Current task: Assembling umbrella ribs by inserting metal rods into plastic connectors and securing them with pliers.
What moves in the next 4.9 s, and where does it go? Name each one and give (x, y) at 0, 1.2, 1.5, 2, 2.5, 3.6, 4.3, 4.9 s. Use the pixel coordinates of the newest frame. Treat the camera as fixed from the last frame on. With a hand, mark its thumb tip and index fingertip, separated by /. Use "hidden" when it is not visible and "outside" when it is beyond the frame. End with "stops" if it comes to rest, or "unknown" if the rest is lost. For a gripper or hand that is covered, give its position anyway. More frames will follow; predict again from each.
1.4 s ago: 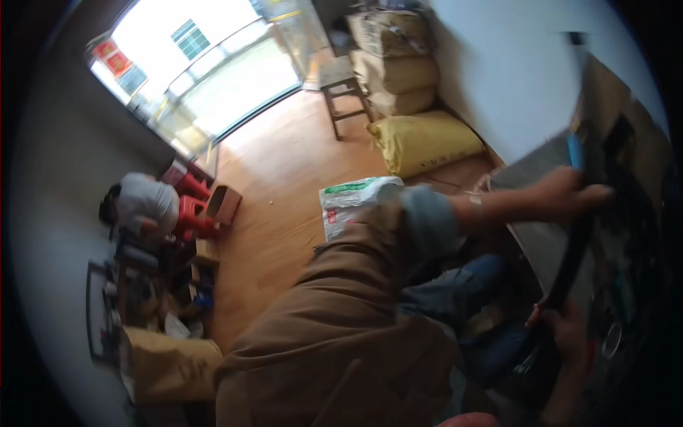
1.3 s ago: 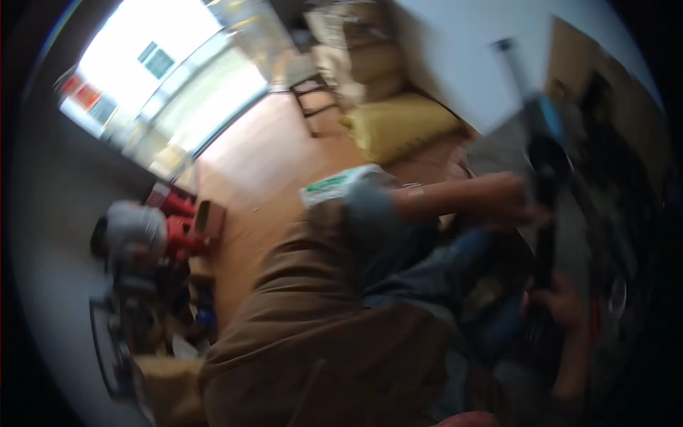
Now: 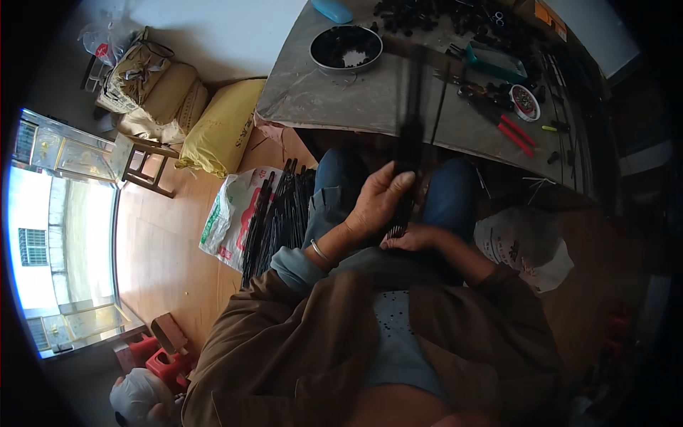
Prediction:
bundle of black umbrella ribs: (408, 160) (416, 206) (417, 207) (423, 191) (434, 187) (403, 197) (397, 196) (404, 196)
black plastic top cap: hidden hidden hidden hidden outside (359, 133) (367, 117) (366, 118)
left hand: (410, 177)/(419, 177) (429, 163)/(436, 155) (411, 153)/(421, 143) (423, 10)/(426, 4) (437, 8)/(433, 2) (379, 131)/(383, 127) (388, 112)/(392, 112) (388, 120)/(394, 120)
right hand: (382, 245)/(384, 248) (420, 184)/(417, 178) (415, 185)/(399, 180) (420, 175)/(406, 168) (428, 174)/(414, 169) (404, 168)/(390, 164) (393, 174)/(384, 176) (403, 170)/(393, 168)

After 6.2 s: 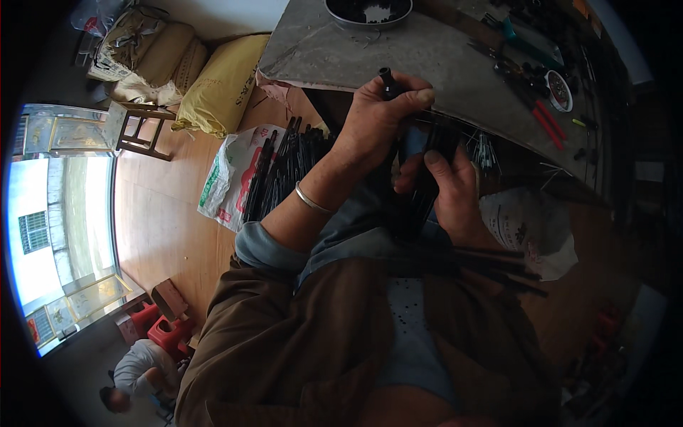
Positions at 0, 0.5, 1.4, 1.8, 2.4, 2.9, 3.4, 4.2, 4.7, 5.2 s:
bundle of black umbrella ribs: (429, 179) (427, 180) (426, 182) (419, 183) (418, 189) (418, 188) (417, 193) (423, 198) (428, 200) (430, 199)
black plastic top cap: (390, 83) (387, 84) (382, 94) (380, 110) (375, 121) (375, 125) (380, 127) (374, 130) (382, 136) (387, 141)
black plastic rib connector: hidden hidden (434, 104) (423, 105) (413, 109) (417, 108) (419, 113) (420, 116) (427, 126) (429, 126)
left hand: (426, 94)/(426, 93) (424, 94)/(423, 93) (419, 102)/(419, 98) (421, 127)/(420, 115) (412, 126)/(418, 117) (416, 127)/(415, 118) (418, 132)/(423, 126) (421, 135)/(423, 129) (426, 146)/(429, 139) (427, 147)/(427, 137)
right hand: (433, 148)/(420, 144) (431, 147)/(417, 145) (430, 150)/(424, 137) (423, 151)/(419, 143) (414, 153)/(402, 155) (413, 155)/(399, 155) (411, 162)/(401, 166) (423, 156)/(417, 153) (428, 165)/(416, 157) (427, 160)/(420, 147)

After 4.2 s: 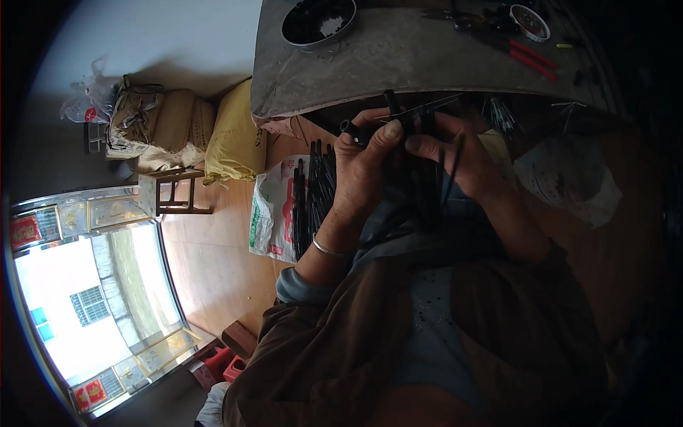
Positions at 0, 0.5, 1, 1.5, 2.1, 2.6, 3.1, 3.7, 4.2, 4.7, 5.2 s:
black plastic top cap: (355, 132) (363, 136) (370, 139) (335, 57) (385, 59) (399, 70) (393, 72) (389, 76) (385, 77) (398, 83) (398, 81)
black plastic rib connector: (393, 105) (402, 111) (405, 110) (403, 102) hidden hidden hidden hidden hidden hidden hidden
left hand: (397, 122)/(401, 115) (404, 129)/(409, 122) (408, 130)/(407, 121) (332, 56)/(373, 51) (375, 54)/(404, 59) (393, 66)/(419, 64) (395, 71)/(410, 60) (395, 78)/(405, 68) (379, 70)/(399, 67) (412, 127)/(407, 106) (412, 126)/(412, 103)
right hand: (409, 140)/(406, 139) (418, 147)/(407, 143) (415, 143)/(408, 133) (403, 139)/(401, 116) (404, 131)/(407, 121) (407, 128)/(408, 120) (408, 130)/(405, 119) (409, 127)/(406, 119) (405, 129)/(402, 121) (416, 140)/(412, 126) (412, 147)/(411, 139)

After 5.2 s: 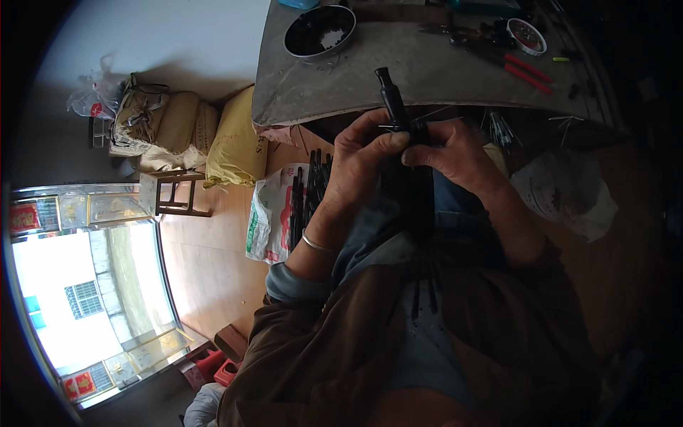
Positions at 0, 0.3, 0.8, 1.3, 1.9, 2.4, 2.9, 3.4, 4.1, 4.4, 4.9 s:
bundle of black umbrella ribs: (416, 184) (419, 186) (424, 193) (420, 178) (389, 148) (399, 156) (396, 152) (408, 155) (407, 158) (406, 157) (397, 151)
black plastic top cap: (391, 94) (396, 95) (402, 97) (417, 73) (388, 68) (388, 75) (384, 72) (400, 77) (397, 79) (393, 78) (373, 72)
left hand: (402, 137)/(403, 115) (403, 141)/(407, 122) (403, 149)/(402, 125) (453, 211)/(455, 149) (397, 107)/(392, 91) (395, 119)/(384, 99) (397, 113)/(395, 100) (409, 114)/(409, 99) (398, 106)/(425, 111) (396, 103)/(423, 109) (378, 99)/(394, 101)
right hand: (401, 157)/(402, 150) (410, 156)/(403, 153) (414, 152)/(396, 141) (422, 121)/(415, 116) (401, 119)/(406, 96) (398, 122)/(396, 131) (395, 124)/(403, 135) (410, 128)/(420, 138) (404, 134)/(394, 117) (400, 131)/(394, 114) (409, 114)/(410, 111)

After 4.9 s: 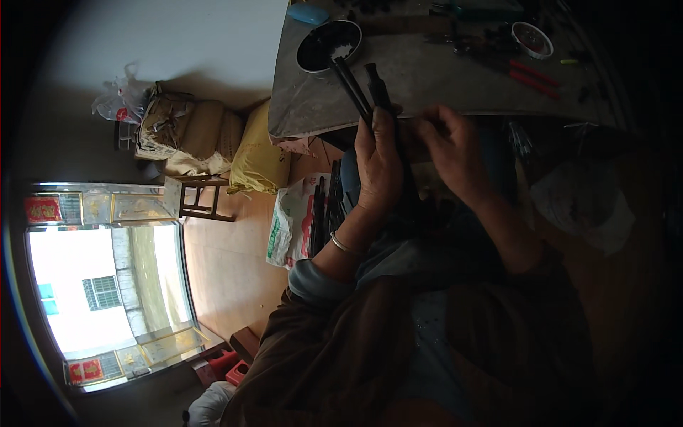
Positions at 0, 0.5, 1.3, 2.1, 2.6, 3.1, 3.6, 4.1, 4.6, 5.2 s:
bundle of black umbrella ribs: (401, 162) (404, 169) (387, 153) (392, 157) (386, 165) (383, 166) (389, 170) (389, 166) (400, 158) (389, 160)
black plastic top cap: (377, 85) (382, 91) (366, 87) (381, 90) (378, 96) (372, 99) (383, 105) (374, 102) (394, 94) (371, 96)
red-handled pliers: (513, 70) (513, 70) (505, 102) (457, 190) (464, 186) (466, 183) (464, 203) (446, 203) (483, 154) (473, 131)
left hand: (381, 111)/(399, 113) (384, 119)/(405, 117) (369, 107)/(394, 124) (376, 111)/(401, 126) (370, 119)/(404, 131) (363, 122)/(403, 133) (369, 126)/(412, 147) (362, 123)/(407, 141) (384, 114)/(417, 134) (375, 116)/(403, 130)
right hand: (413, 125)/(415, 123) (426, 125)/(421, 128) (494, 112)/(502, 107) (483, 209)/(465, 202) (477, 210)/(469, 196) (479, 208)/(471, 196) (472, 207)/(455, 221) (449, 212)/(453, 236) (496, 174)/(502, 157) (498, 140)/(490, 116)

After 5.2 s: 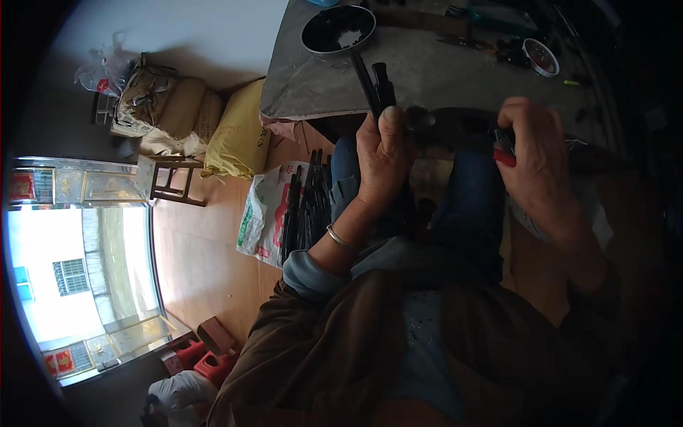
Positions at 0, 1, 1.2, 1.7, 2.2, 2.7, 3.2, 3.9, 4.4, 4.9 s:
bundle of black umbrella ribs: (395, 152) (398, 150) (397, 155) (399, 156) (400, 156) (399, 160) (402, 158) (394, 151) (383, 134) (381, 129)
black plastic top cap: (384, 84) (392, 83) (398, 90) (403, 93) (401, 93) (405, 91) (413, 89) (403, 81) (366, 69) (366, 71)
red-handled pliers: (486, 133) (468, 177) (465, 198) (467, 204) (478, 205) (481, 203) (475, 205) (461, 199) (542, 56) (539, 52)
left hand: (389, 105)/(411, 123) (391, 97)/(414, 119) (379, 101)/(414, 122) (385, 103)/(418, 129) (393, 108)/(424, 129) (397, 111)/(426, 122) (384, 101)/(428, 125) (381, 88)/(430, 125) (359, 73)/(391, 94) (357, 75)/(389, 97)
right hand: (503, 145)/(504, 121) (471, 209)/(455, 184) (474, 215)/(463, 210) (476, 232)/(467, 228) (500, 221)/(485, 234) (511, 208)/(485, 229) (483, 211)/(459, 226) (465, 198)/(454, 234) (539, 61)/(544, 55) (534, 46)/(540, 45)

